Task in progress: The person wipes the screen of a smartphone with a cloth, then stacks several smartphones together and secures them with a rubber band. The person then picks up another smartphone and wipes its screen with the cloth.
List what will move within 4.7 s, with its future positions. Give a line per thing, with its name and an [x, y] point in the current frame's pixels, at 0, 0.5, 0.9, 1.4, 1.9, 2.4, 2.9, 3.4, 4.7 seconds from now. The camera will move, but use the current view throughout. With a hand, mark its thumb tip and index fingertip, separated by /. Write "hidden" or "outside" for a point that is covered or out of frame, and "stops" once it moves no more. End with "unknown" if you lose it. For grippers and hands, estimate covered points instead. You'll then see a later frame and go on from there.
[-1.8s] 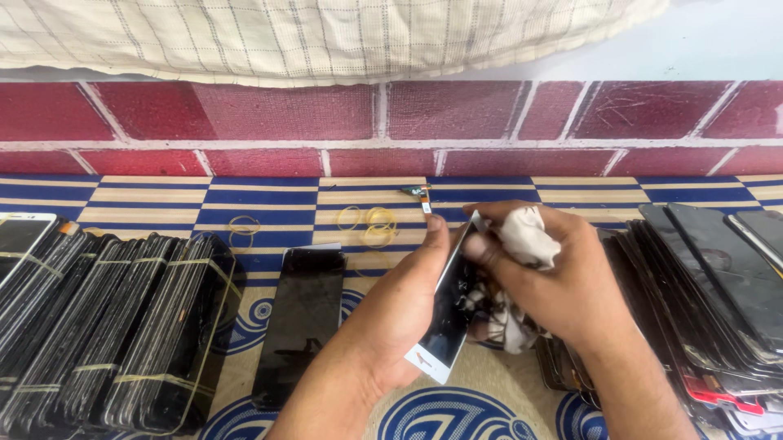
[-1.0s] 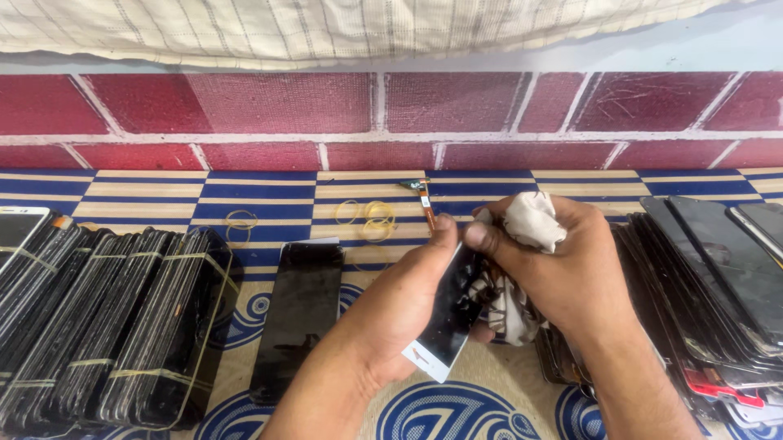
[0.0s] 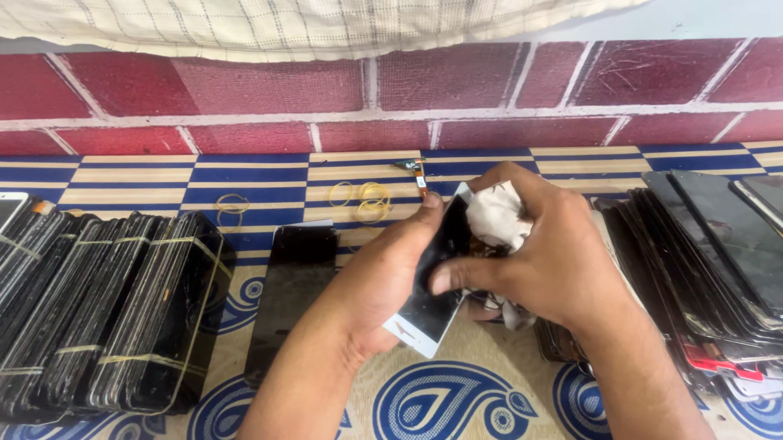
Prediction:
white-framed smartphone screen: [437, 269] [438, 270] [441, 269] [435, 271] [430, 271] [432, 271] [427, 268] [426, 265] [436, 249]
white and brown patterned cloth: [497, 238] [526, 236] [535, 235] [521, 235] [506, 229] [507, 228] [513, 233] [519, 234] [564, 195]
left hand: [430, 193]/[488, 217] [435, 191]/[489, 214] [434, 194]/[484, 217] [430, 194]/[483, 214] [424, 195]/[478, 218] [423, 198]/[473, 219] [419, 192]/[467, 218] [414, 187]/[460, 209] [406, 182]/[450, 196]
right hand: [442, 278]/[474, 209] [470, 237]/[478, 201] [480, 220]/[484, 195] [473, 213]/[478, 195] [457, 248]/[476, 204] [456, 263]/[482, 212] [459, 266]/[473, 200] [466, 269]/[473, 197] [508, 190]/[535, 166]

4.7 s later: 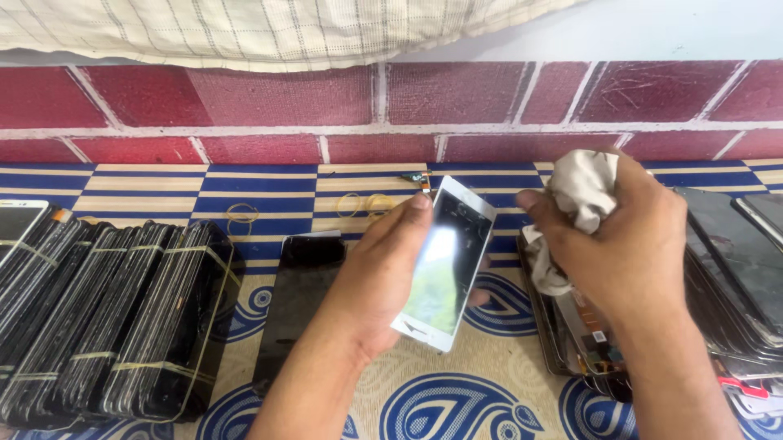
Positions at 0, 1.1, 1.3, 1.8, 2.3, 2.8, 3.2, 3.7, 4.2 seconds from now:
white-framed smartphone screen: [447, 264] [454, 276] [454, 283] [453, 288] [456, 289] [453, 287] [450, 282] stops
white and brown patterned cloth: [573, 213] [532, 241] [517, 240] [527, 241] [539, 237] [528, 242] [550, 245] [556, 249] [553, 253]
left hand: [418, 198]/[460, 212] [436, 209]/[479, 227] [443, 213]/[486, 226] [449, 218]/[487, 238] [450, 218]/[487, 229] [446, 216]/[486, 230] [439, 213]/[479, 234] stops
right hand: [517, 208]/[544, 184] [529, 251]/[499, 207] [475, 262]/[490, 223] [488, 245]/[495, 226] [504, 237]/[496, 207] [486, 255]/[494, 226] [515, 251]/[495, 216] [512, 246]/[499, 218] [508, 246]/[499, 229]

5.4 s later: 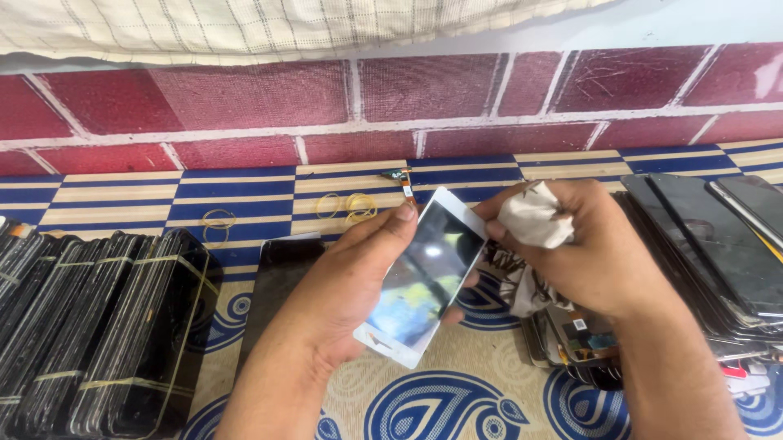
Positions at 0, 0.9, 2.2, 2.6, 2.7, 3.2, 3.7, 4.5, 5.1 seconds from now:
white-framed smartphone screen: [423, 277] [428, 281] [411, 253] [416, 252] [417, 251] [420, 249] [439, 258] [278, 277] [281, 315]
white and brown patterned cloth: [530, 238] [525, 236] [448, 218] [443, 215] [446, 216] [451, 219] [476, 194] [507, 189] [494, 198]
left hand: [404, 201]/[449, 222] [414, 206]/[456, 225] [389, 190]/[432, 180] [386, 193]/[431, 186] [386, 191]/[429, 183] [385, 196]/[425, 184] [423, 211]/[442, 183] [281, 218]/[271, 185] [253, 264]/[246, 228]
right hand: [492, 238]/[484, 219] [489, 244]/[481, 215] [444, 226]/[455, 173] [458, 231]/[448, 198] [462, 233]/[459, 206] [459, 231]/[458, 205] [476, 198]/[487, 195] [498, 182]/[505, 178] [485, 191]/[492, 182]

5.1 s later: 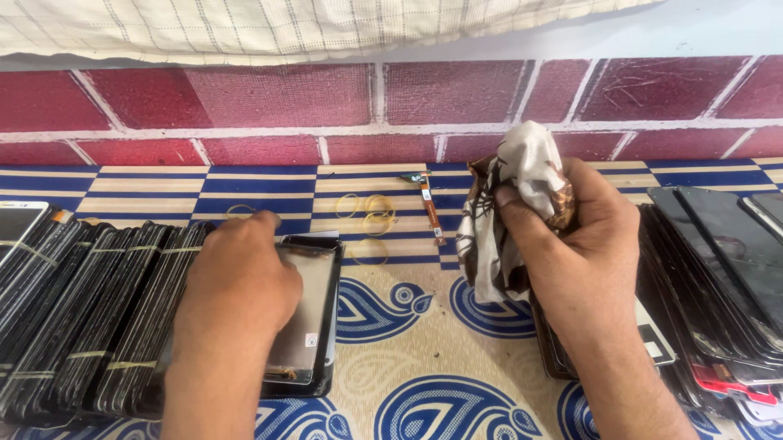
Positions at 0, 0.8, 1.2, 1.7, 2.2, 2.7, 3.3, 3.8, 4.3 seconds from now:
white and brown patterned cloth: [514, 205] [508, 210] [503, 211] [501, 211] [609, 170] [657, 178] [649, 171] [534, 212] [421, 263]
black smartphone screen with silver back: [605, 292] [605, 292] [605, 292] [605, 292] [605, 292] [581, 302] [528, 259] [410, 223] [424, 222]
left hand: [275, 261]/[270, 226] [341, 291]/[303, 226] [342, 284]/[309, 240] [343, 278]/[307, 230] [482, 262]/[481, 211] [579, 287]/[523, 254] [504, 227]/[507, 229] [407, 172]/[438, 196] [394, 185]/[460, 202]
right hand: [506, 197]/[513, 189] [498, 203]/[505, 189] [493, 203]/[500, 192] [491, 205]/[499, 195] [606, 171]/[623, 139] [678, 149]/[669, 108] [657, 145]/[675, 115] [525, 217]/[526, 182] [439, 281]/[420, 250]

